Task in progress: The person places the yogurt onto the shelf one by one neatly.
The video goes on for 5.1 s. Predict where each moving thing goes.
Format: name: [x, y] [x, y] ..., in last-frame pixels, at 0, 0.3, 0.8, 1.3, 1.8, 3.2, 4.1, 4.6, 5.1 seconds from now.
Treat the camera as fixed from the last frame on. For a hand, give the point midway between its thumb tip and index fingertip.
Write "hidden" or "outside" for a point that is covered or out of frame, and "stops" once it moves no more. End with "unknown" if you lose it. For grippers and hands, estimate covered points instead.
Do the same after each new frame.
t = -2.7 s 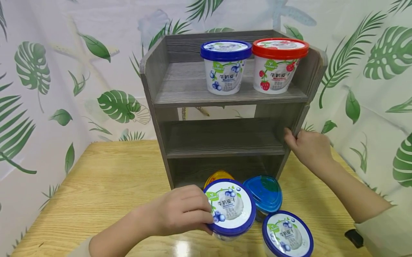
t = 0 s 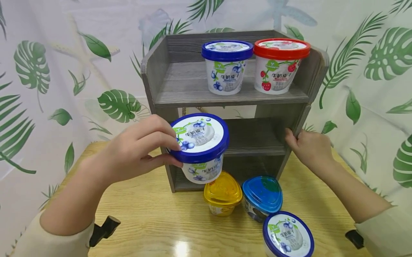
blueberry yogurt cup with dark blue lid: [200, 148] [199, 141] [189, 125] [181, 103] [181, 90] [177, 77] [177, 74] stops
left hand: [188, 156] [185, 147] [178, 127] [169, 102] [170, 85] [171, 74] [168, 68] [166, 66] [169, 68]

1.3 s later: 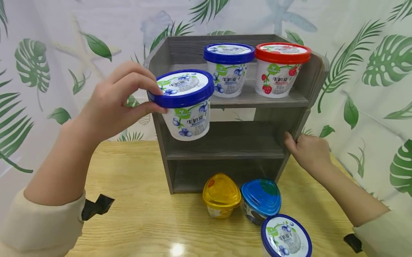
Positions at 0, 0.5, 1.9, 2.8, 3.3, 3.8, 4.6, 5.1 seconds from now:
blueberry yogurt cup with dark blue lid: [184, 104] [184, 91] [179, 79] [179, 75] stops
left hand: [171, 103] [172, 86] [173, 75] [170, 70] [169, 68] [171, 69] [173, 66] [184, 77]

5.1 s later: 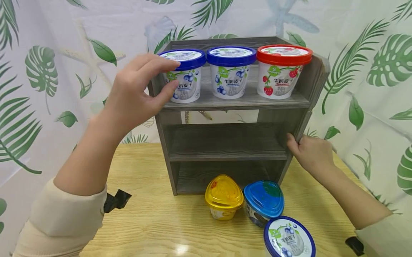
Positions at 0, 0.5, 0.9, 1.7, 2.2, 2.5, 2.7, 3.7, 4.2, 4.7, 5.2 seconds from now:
left hand: [186, 80] [199, 96] [204, 107] [217, 135] [226, 156] [233, 165] [234, 169] [234, 187] [231, 194] [227, 202] [225, 200]

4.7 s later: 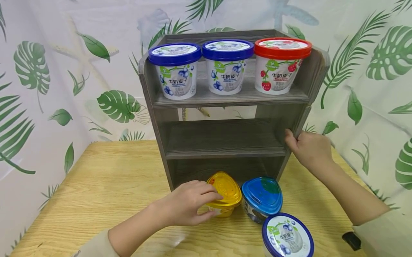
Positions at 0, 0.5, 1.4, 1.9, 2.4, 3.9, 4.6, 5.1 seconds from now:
mango yogurt cup with yellow lid: [223, 194] [223, 194] [223, 195] [222, 195] [222, 192] [224, 176] [228, 159] [235, 149]
left hand: [225, 199] [224, 198] [221, 195] [221, 194] [221, 191] [221, 176] [222, 164] [227, 156]

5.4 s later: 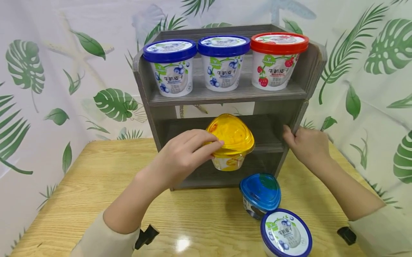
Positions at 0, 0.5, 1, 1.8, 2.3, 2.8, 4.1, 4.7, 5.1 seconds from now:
mango yogurt cup with yellow lid: [229, 142] [233, 137] [238, 135] [248, 131] [263, 130] [268, 130] [266, 127] stops
left hand: [225, 148] [228, 141] [233, 137] [243, 132] [257, 131] [263, 130] [264, 122] stops

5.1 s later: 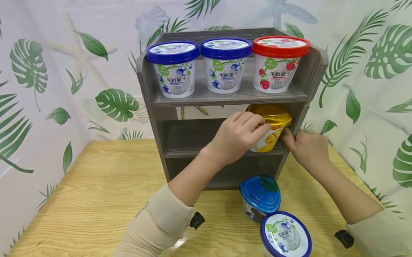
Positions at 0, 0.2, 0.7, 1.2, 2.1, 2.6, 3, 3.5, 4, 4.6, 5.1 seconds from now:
left hand: [268, 125] [266, 124] [264, 121] [264, 120] [266, 128] [266, 135] [267, 144] [266, 154] [260, 160] [254, 167] [249, 178]

